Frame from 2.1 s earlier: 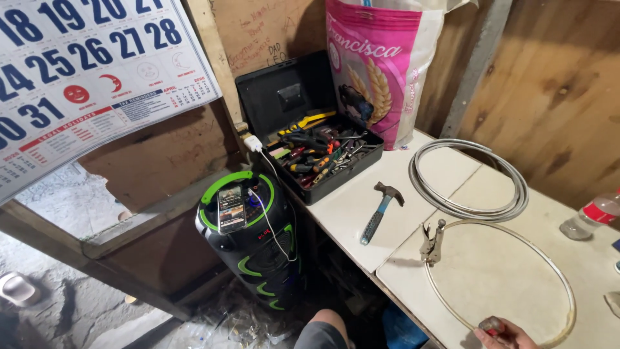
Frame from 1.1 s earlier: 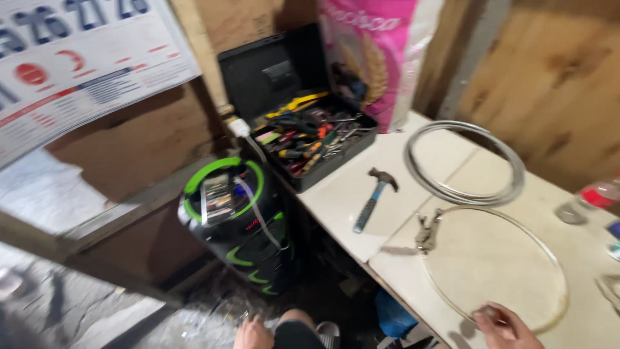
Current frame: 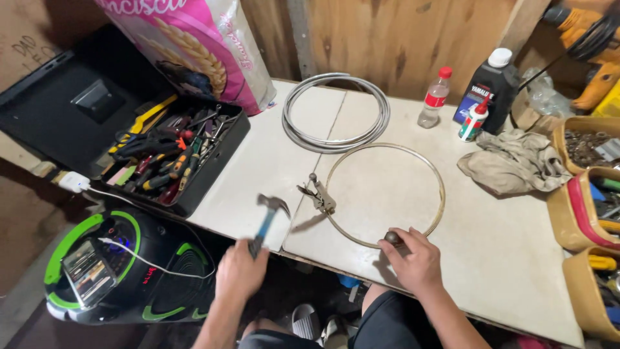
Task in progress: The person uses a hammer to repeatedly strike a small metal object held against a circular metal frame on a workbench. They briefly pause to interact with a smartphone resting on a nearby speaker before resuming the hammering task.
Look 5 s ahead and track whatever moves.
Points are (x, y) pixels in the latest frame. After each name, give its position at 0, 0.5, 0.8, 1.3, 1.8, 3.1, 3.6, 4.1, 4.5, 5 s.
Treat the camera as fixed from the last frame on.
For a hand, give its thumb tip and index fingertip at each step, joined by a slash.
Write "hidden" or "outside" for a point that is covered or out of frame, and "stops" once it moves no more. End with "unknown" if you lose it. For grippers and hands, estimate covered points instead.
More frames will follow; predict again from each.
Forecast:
claw hammer with blue and black handle: (264, 225) (278, 228) (316, 286) (354, 254) stops
small metal punch: (392, 238) (409, 238) (408, 238) (413, 238) (414, 240) (413, 247) (414, 237) stops
left hand: (263, 251)/(254, 247) (274, 257)/(268, 253) (312, 309)/(303, 286) (346, 291)/(346, 260) stops
right hand: (380, 246)/(389, 232) (398, 243)/(406, 231) (398, 242)/(404, 232) (412, 238)/(413, 232) (414, 237)/(416, 231) (409, 253)/(417, 238) (411, 243)/(419, 225) (407, 244)/(416, 227) stops

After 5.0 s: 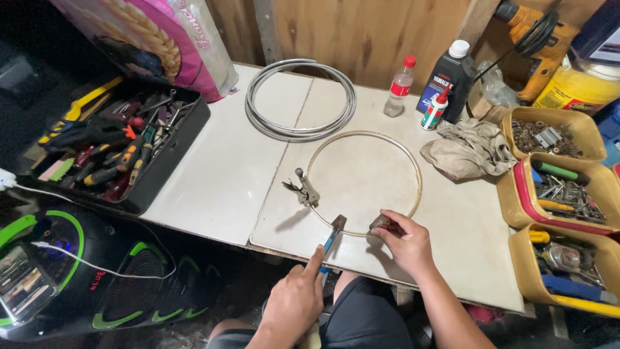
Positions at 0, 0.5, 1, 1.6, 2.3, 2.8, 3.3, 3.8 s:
claw hammer with blue and black handle: (329, 240) (329, 242) (346, 207) (358, 207) (350, 226) (358, 235) (337, 231) (334, 227)
left hand: (322, 280)/(321, 247) (322, 280)/(320, 247) (340, 255)/(335, 219) (351, 262)/(347, 226) (338, 269)/(340, 238) (345, 278)/(348, 247) (319, 274)/(323, 245) (316, 271)/(319, 244)
right hand: (375, 232)/(381, 213) (372, 233)/(378, 216) (367, 236)/(371, 220) (367, 235)/(370, 220) (364, 237)/(367, 227) (365, 237)/(365, 227) (378, 240)/(381, 228) (362, 237)/(375, 227)

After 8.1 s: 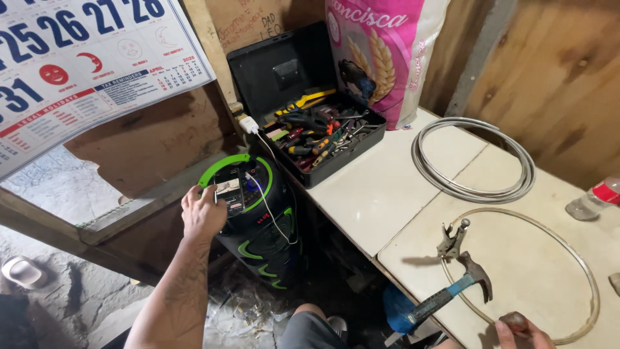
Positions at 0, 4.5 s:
left hand: (219, 204)/(214, 186) (237, 188)/(232, 177)

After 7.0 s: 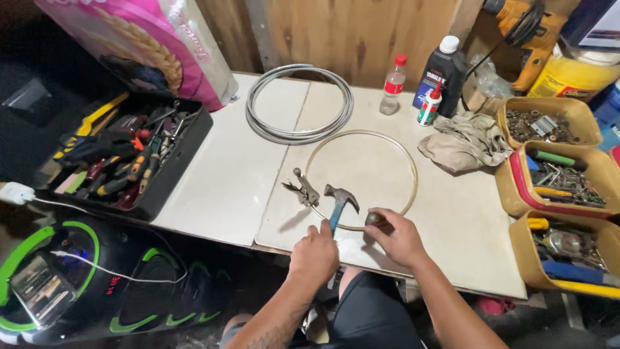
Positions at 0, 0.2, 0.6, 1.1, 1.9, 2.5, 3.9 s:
claw hammer with blue and black handle: (336, 214) (329, 221) (331, 236) (324, 241) (320, 237) (320, 238) (339, 226)
small metal punch: (374, 220) (372, 218) (388, 221) (369, 225) (372, 217) (367, 219) (359, 222)
left hand: (326, 244)/(325, 228) (328, 250)/(320, 229) (327, 272)/(320, 242) (317, 282)/(318, 251) (316, 281)/(315, 247) (315, 281)/(315, 248) (325, 270)/(323, 239)
right hand: (368, 228)/(369, 213) (366, 226)/(367, 213) (379, 227)/(381, 220) (360, 230)/(365, 220) (368, 224)/(368, 213) (364, 224)/(368, 216) (352, 233)/(356, 218)

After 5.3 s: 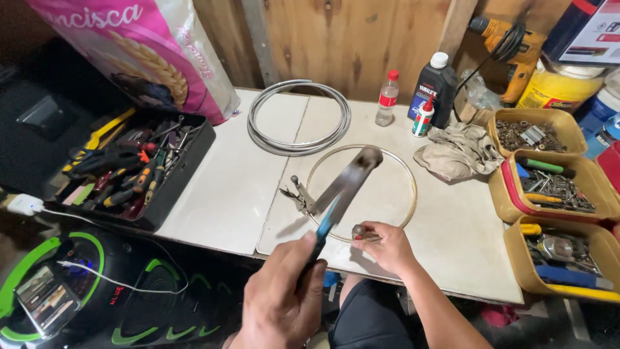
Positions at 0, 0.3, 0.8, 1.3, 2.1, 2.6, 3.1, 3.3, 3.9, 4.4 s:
claw hammer with blue and black handle: (332, 210) (340, 247) (337, 242) (307, 240) (315, 238) (314, 238) (314, 238) (314, 238) (316, 234) (335, 228)
left hand: (319, 267)/(309, 235) (326, 283)/(328, 253) (323, 278)/(324, 250) (296, 277)/(297, 250) (302, 278)/(305, 247) (303, 277)/(305, 247) (303, 278)/(305, 248) (303, 278)/(305, 248) (307, 269)/(306, 243) (321, 266)/(325, 238)
right hand: (353, 244)/(357, 228) (352, 243)/(351, 231) (354, 243)/(354, 231) (344, 241)/(355, 225) (370, 243)/(378, 226) (362, 231)/(367, 216) (358, 234)/(363, 219) (357, 235)/(363, 218) (350, 234)/(351, 229) (351, 237)/(351, 229)

